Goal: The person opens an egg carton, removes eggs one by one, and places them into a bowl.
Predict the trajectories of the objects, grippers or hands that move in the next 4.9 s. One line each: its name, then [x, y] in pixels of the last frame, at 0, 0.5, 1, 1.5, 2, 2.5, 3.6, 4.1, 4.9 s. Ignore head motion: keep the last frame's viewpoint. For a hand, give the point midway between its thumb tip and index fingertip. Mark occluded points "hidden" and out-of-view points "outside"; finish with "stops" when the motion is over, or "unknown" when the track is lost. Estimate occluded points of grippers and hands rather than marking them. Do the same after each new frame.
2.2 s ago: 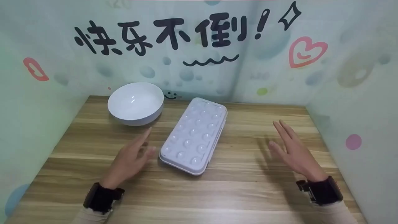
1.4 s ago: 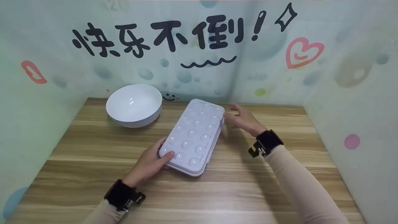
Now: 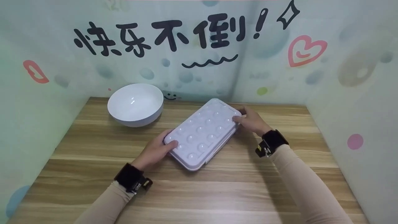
white plastic egg carton: [203, 134] [213, 132] [225, 131] [235, 133] [241, 134] [245, 136] [248, 134] stops
left hand: [174, 130] [182, 124] [192, 118] [201, 114] [207, 112] [213, 112] [186, 102] [142, 93] [108, 101]
right hand: [234, 110] [244, 114] [259, 122] [270, 127] [276, 133] [281, 135] [275, 119] [243, 113] [204, 117]

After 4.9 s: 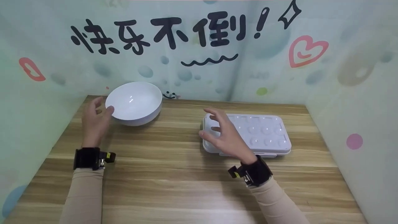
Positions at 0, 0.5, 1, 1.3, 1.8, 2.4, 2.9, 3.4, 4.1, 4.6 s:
white bowl: [134, 103] [134, 104] [134, 105] [136, 106] [142, 111] [153, 118] [162, 125] [164, 125] stops
left hand: [106, 97] [108, 103] [110, 104] [111, 105] [116, 108] [126, 113] [135, 117] [138, 116] [137, 112] [156, 106]
right hand: [201, 116] [196, 120] [193, 117] [188, 113] [184, 114] [182, 116] [186, 119] [187, 121] [191, 119] [231, 121]

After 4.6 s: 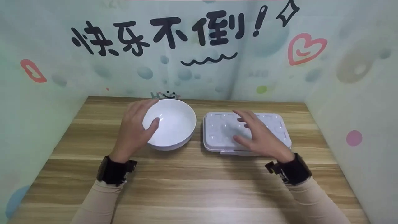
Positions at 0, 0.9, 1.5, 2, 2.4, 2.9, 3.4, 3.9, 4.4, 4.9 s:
left hand: [157, 105] [230, 140] [234, 138] [235, 135] [237, 133] [238, 133] [239, 133] [238, 135] [233, 142] [220, 136]
right hand: [232, 119] [252, 139] [253, 142] [252, 134] [253, 133] [253, 134] stops

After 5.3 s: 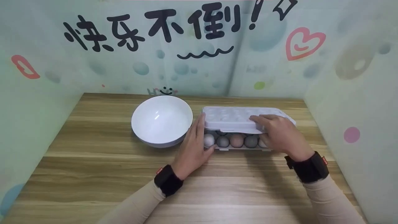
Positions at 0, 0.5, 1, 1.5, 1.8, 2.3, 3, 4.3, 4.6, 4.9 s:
white plastic egg carton: [246, 128] [244, 122] [243, 116] [243, 113] [243, 112] [243, 110] stops
right hand: [256, 121] [265, 99] [264, 83] [267, 76] [275, 71] [278, 71] [270, 82] [271, 93] [264, 100] [245, 109]

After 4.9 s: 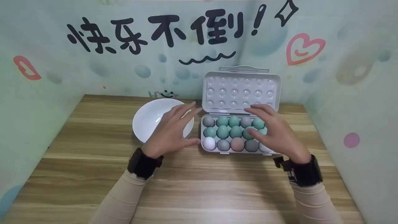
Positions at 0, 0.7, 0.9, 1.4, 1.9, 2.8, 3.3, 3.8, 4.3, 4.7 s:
white egg: [209, 144] [209, 144] [209, 144] [209, 144] [209, 142] [209, 121] [203, 124] [203, 125] [194, 120] [181, 116]
left hand: [200, 120] [189, 118] stops
right hand: [245, 116] [208, 133] [206, 137] [205, 140] [206, 138] [211, 113] [206, 116] [206, 118] [211, 114] [215, 116]

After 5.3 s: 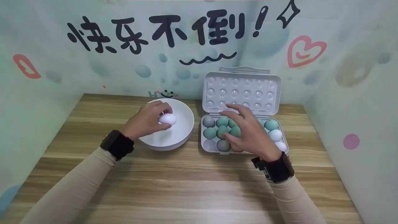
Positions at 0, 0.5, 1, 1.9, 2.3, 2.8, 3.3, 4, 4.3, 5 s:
white egg: [167, 119] [162, 128] [162, 130] hidden hidden [166, 125] stops
grey egg: [223, 146] [223, 146] [223, 146] [223, 146] [223, 146] [223, 146] [222, 145] [222, 145] [223, 143] [217, 127]
left hand: [169, 116] [163, 124] [162, 125] [186, 116] [203, 126] [207, 131] [209, 132] [207, 131] [205, 128] [212, 122]
right hand: [220, 119] [221, 120] [220, 122] [219, 128] [218, 132] [218, 137] [219, 141] [219, 142] [220, 137] [216, 119]

